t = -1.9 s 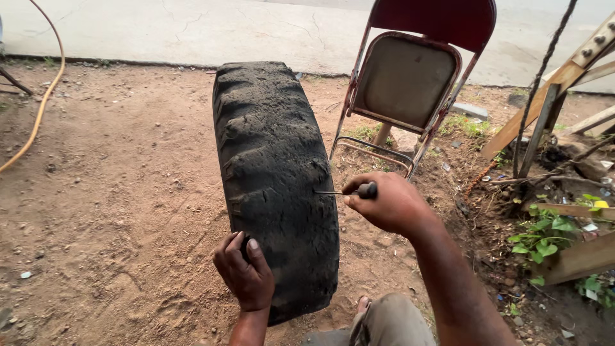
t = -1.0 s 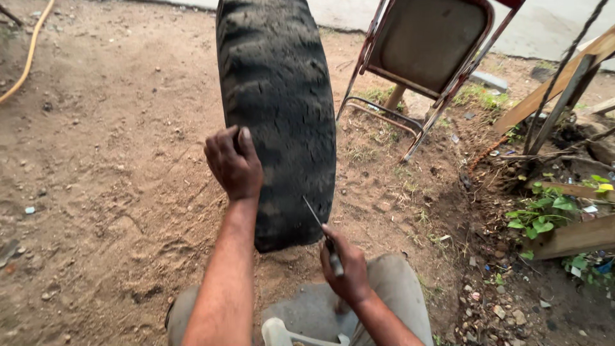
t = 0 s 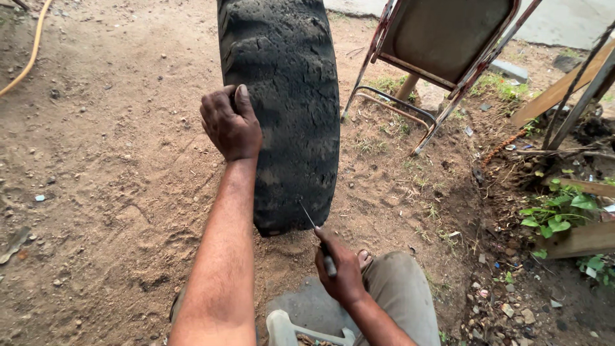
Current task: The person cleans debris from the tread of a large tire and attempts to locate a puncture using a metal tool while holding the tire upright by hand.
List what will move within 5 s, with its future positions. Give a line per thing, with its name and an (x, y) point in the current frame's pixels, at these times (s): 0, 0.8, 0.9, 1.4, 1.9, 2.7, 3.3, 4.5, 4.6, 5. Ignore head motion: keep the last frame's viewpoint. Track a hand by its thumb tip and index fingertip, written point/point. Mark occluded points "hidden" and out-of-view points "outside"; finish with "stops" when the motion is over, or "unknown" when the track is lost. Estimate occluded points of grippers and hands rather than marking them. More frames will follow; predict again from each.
large worn black tire: (283, 101) (281, 104) (281, 101) (281, 106) (281, 105) (286, 117) (281, 135) (284, 149) (290, 130) (303, 117)
metal probe tool with black handle: (320, 238) (336, 215) (336, 216) (324, 220) (321, 221) (355, 219) (372, 205) hidden hidden (380, 172)
left hand: (243, 88)/(233, 93) (241, 92)/(232, 97) (241, 90)/(230, 95) (239, 99)/(230, 102) (241, 107)/(231, 110) (247, 142)/(235, 143) (224, 176)/(227, 175) (217, 186)/(230, 193) (220, 178)/(233, 187) (277, 182)/(247, 156)
right hand: (318, 252)/(318, 231) (329, 225)/(331, 205) (330, 226)/(331, 208) (317, 233)/(320, 214) (316, 237)/(318, 215) (348, 231)/(363, 201) (359, 207)/(376, 192) (334, 188)/(326, 197) (333, 174)/(327, 178) (374, 170)/(379, 163)

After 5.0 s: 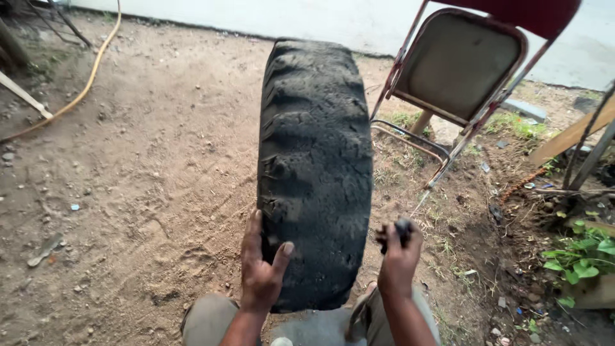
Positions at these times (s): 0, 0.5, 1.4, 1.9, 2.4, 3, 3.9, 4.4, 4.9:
large worn black tire: (315, 173) (316, 204) (295, 188) (299, 187) (303, 188) (309, 193) (305, 186) stops
metal probe tool with black handle: (400, 231) (387, 301) (363, 286) (371, 294) (372, 291) (387, 284) (338, 283) (356, 290) (346, 290)
left hand: (286, 244)/(256, 213) (289, 250)/(257, 221) (248, 211)/(244, 192) (250, 212)/(245, 195) (257, 220)/(252, 198) (275, 227)/(255, 208) (279, 226)/(257, 209) (267, 219)/(248, 202) (269, 217)/(250, 200)
right hand: (393, 228)/(398, 220) (376, 319)/(387, 294) (351, 302)/(356, 277) (362, 302)/(366, 278) (363, 302)/(369, 269) (377, 290)/(385, 262) (320, 290)/(357, 255) (354, 302)/(351, 287) (346, 289)/(339, 281)

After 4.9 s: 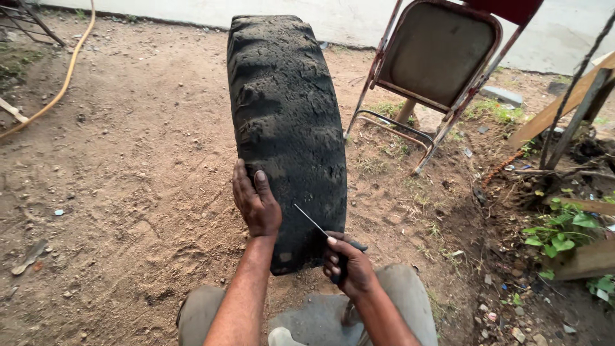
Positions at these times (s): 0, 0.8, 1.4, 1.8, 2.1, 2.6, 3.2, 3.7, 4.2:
metal probe tool with black handle: (332, 238) (332, 216) (344, 185) (334, 180) (333, 177) (318, 232) (324, 229) (334, 201) (320, 215)
left hand: (260, 173)/(241, 159) (250, 162)/(235, 152) (257, 164)/(242, 151) (245, 168)/(233, 153) (250, 166)/(233, 152) (249, 166)/(232, 151) (249, 165)/(232, 151) (251, 166)/(233, 152) (246, 164)/(229, 150)
right hand: (333, 237)/(326, 232) (333, 216)/(336, 219) (340, 194)/(343, 193) (331, 187)/(341, 187) (332, 186)/(342, 186) (312, 233)/(327, 237) (319, 232)/(319, 234) (336, 204)/(341, 207) (315, 217)/(318, 208)

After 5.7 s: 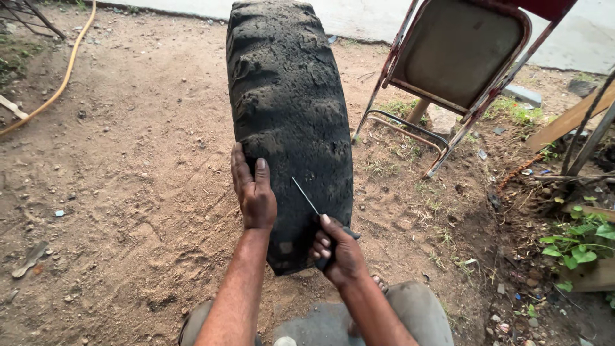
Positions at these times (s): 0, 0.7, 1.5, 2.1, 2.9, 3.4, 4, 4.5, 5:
metal probe tool with black handle: (321, 219) (339, 181) (337, 245) (380, 241) (369, 241) (373, 240) (376, 232) (363, 238) (357, 261)
left hand: (258, 158)/(237, 143) (264, 170)/(239, 153) (262, 151)/(239, 137) (262, 124)/(240, 114) (254, 114)/(233, 105) (248, 115)/(230, 105) (243, 122)/(226, 110) (253, 158)/(233, 141) (254, 132)/(235, 119)
right hand: (325, 216)/(322, 223) (333, 191)/(339, 189) (331, 251)/(334, 246) (367, 247)/(372, 234) (360, 247)/(364, 230) (365, 245)/(366, 232) (372, 243)/(367, 228) (370, 243)/(368, 239) (354, 269)/(359, 254)

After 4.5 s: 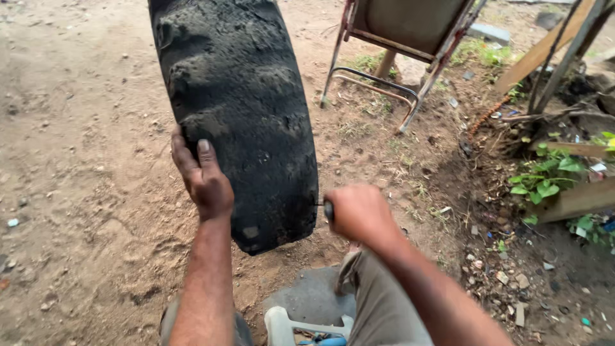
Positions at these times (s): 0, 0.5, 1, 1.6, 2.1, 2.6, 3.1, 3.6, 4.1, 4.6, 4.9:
metal probe tool with black handle: (328, 208) (326, 231) (327, 226) (322, 213) (311, 206) (286, 205) (309, 204) (319, 185) (305, 203) (305, 198) (302, 198)
left hand: (200, 141)/(177, 124) (198, 112)/(176, 100) (187, 103)/(165, 95) (204, 111)/(181, 103) (204, 121)/(181, 111) (207, 127)/(183, 116) (213, 143)/(188, 129) (220, 164)/(195, 148) stops
right hand: (335, 212)/(333, 208) (324, 239)/(327, 223) (320, 237)/(329, 219) (315, 222)/(319, 198) (303, 216)/(306, 194) (282, 217)/(280, 197) (303, 218)/(306, 194) (309, 196)/(316, 172) (299, 214)/(301, 189) (297, 211)/(306, 181) (294, 212)/(304, 179)

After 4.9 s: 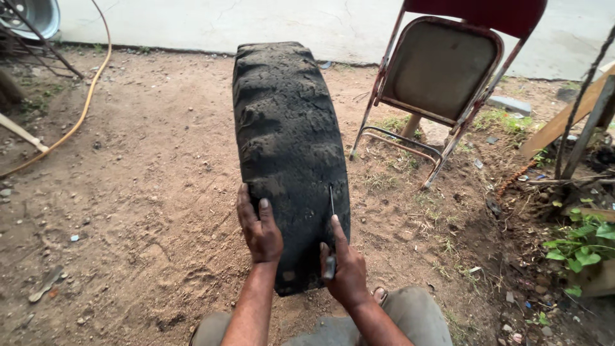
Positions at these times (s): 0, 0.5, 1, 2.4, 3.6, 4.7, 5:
large worn black tire: (292, 163) (297, 169) (297, 173) (296, 170) (304, 168) (297, 159) (303, 154)
metal probe tool with black handle: (332, 234) (310, 220) (315, 206) (369, 238) hidden hidden hidden
left hand: (262, 198)/(243, 184) (270, 217)/(249, 199) (273, 220)/(252, 202) (267, 212)/(244, 192) (257, 259)/(268, 271) (254, 242)/(267, 239) (240, 212)/(270, 208)
right hand: (324, 247)/(336, 216) (304, 236)/(308, 205) (309, 218)/(314, 190) (361, 240)/(367, 230) (346, 244)/(343, 244) (347, 213)/(337, 211) (357, 209)/(350, 209)

